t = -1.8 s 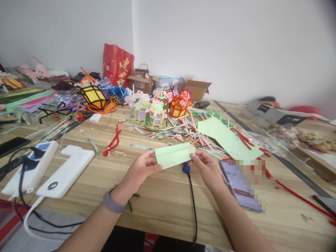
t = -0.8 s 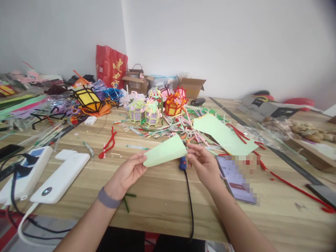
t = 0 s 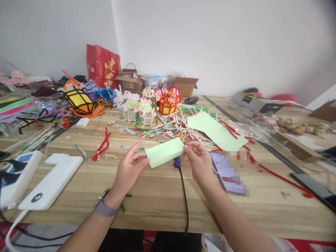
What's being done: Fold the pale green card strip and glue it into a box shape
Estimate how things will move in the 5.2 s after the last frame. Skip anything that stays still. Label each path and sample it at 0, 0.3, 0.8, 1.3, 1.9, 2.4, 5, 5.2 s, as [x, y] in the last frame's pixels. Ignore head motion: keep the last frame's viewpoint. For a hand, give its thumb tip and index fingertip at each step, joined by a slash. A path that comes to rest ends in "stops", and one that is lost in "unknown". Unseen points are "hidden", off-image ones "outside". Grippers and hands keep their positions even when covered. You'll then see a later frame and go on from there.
pale green folded card tube: [165, 153] [163, 153] [159, 156] [159, 157] [163, 155] [138, 136] [137, 157] [138, 148]
left hand: [150, 157]/[140, 140] [150, 157]/[149, 154] [146, 154]/[144, 152] [147, 156]/[145, 153] [148, 158]/[147, 153] [135, 150]/[130, 148] [143, 154]/[142, 154] [143, 157]/[144, 151]
right hand: [183, 146]/[186, 145] [181, 146]/[181, 145] [179, 149]/[177, 143] [177, 151]/[176, 149] [179, 145]/[178, 143] [151, 156]/[153, 162] [157, 154]/[152, 151] [156, 155]/[153, 150]

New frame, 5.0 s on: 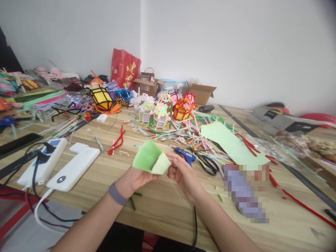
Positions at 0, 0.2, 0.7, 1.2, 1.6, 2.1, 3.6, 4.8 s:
pale green folded card tube: [151, 158] [152, 149] [166, 158] [169, 156] [172, 154] [168, 153] [164, 159] [165, 166]
left hand: [156, 156]/[156, 156] [155, 159]/[157, 153] [156, 161]/[155, 157] [147, 149]/[154, 147] [159, 161]/[159, 153] [158, 158]/[157, 154] [155, 155]/[156, 157] [155, 157]/[156, 159]
right hand: [172, 158]/[166, 155] [170, 160]/[166, 154] [182, 158]/[181, 147] [189, 152]/[188, 156] [191, 150]/[189, 153] [181, 155]/[180, 153] [178, 158]/[175, 157] [180, 156]/[176, 159]

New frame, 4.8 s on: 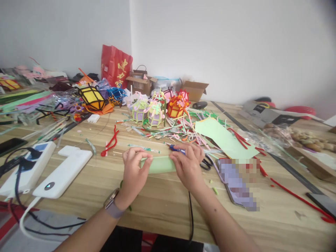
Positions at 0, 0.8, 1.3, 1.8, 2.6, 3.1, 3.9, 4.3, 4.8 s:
pale green folded card tube: [160, 165] [160, 161] [159, 163] [174, 146] [159, 149] [160, 149] [164, 151] [161, 148] [162, 157]
left hand: [150, 156]/[150, 158] [146, 154]/[147, 156] [151, 156]/[152, 157] [137, 145]/[138, 148] [147, 150]/[145, 156] [151, 151]/[150, 155] [155, 160]/[152, 151] [149, 156]/[151, 164] [166, 175]/[164, 173]
right hand: [174, 153]/[171, 156] [179, 150]/[177, 153] [170, 157]/[168, 159] [189, 149]/[185, 148] [177, 150]/[180, 139] [178, 148]/[178, 147] [179, 148]/[179, 147] [179, 147]/[178, 145] [171, 176]/[166, 160]

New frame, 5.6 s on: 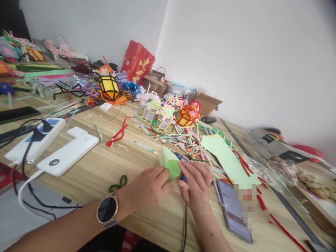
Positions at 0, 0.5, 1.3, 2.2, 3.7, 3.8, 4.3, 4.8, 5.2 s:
pale green folded card tube: [170, 163] [169, 157] [178, 155] [175, 152] [171, 157] [172, 158] [170, 161] [172, 161] [173, 162]
left hand: [168, 184]/[166, 186] [165, 177]/[164, 174] [164, 159]/[164, 162] [164, 148]/[163, 151] [162, 154]/[163, 154] [163, 154]/[163, 154] [168, 161]/[168, 162] [165, 154]/[162, 153] [165, 157]/[164, 156]
right hand: [181, 182]/[178, 163] [180, 182]/[176, 164] [198, 158]/[196, 154] [188, 163]/[188, 155] [189, 161]/[185, 160] [186, 161]/[186, 157] [174, 164]/[172, 163] [195, 159]/[194, 155] [189, 161]/[186, 162]

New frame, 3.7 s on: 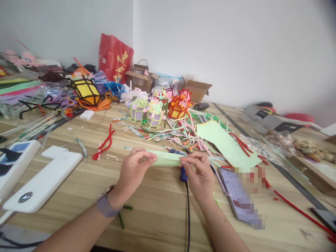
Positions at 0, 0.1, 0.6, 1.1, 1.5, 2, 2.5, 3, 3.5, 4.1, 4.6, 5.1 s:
pale green folded card tube: [164, 159] [165, 160] [164, 164] [166, 163] [167, 163] [164, 158] [169, 160] [168, 160] [170, 159] [173, 159] [173, 162] [164, 158]
left hand: [154, 157]/[155, 157] [155, 157]/[155, 157] [161, 165]/[162, 165] [156, 158]/[154, 156] [158, 161]/[157, 159] [155, 156]/[149, 159] [155, 154]/[153, 154] [155, 154]/[150, 157] [156, 154]/[150, 156] [162, 167]/[158, 149] [161, 162]/[157, 152] [154, 151]/[155, 152]
right hand: [184, 160]/[180, 159] [181, 161]/[180, 156] [169, 166]/[165, 166] [190, 155]/[189, 152] [185, 159]/[181, 160] [192, 155]/[191, 157] [188, 156]/[189, 148] [188, 156]/[189, 148] [188, 155]/[189, 149] [192, 153]/[193, 149] [194, 153]/[192, 147] [182, 160]/[187, 145]

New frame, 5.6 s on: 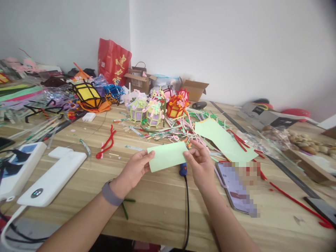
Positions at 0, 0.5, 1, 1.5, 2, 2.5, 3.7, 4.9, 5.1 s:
left hand: [158, 151]/[159, 153] [156, 153]/[157, 154] [162, 159]/[155, 144] [151, 154]/[150, 146] [151, 156]/[151, 149] [151, 156]/[150, 150] [152, 152]/[157, 148] unknown
right hand: [185, 151]/[189, 141] [183, 153]/[190, 140] [188, 149]/[195, 144] [187, 150]/[193, 141] [184, 151]/[190, 142] [185, 151]/[189, 143] [175, 181]/[181, 162] [201, 185]/[190, 158] [197, 194]/[188, 161]

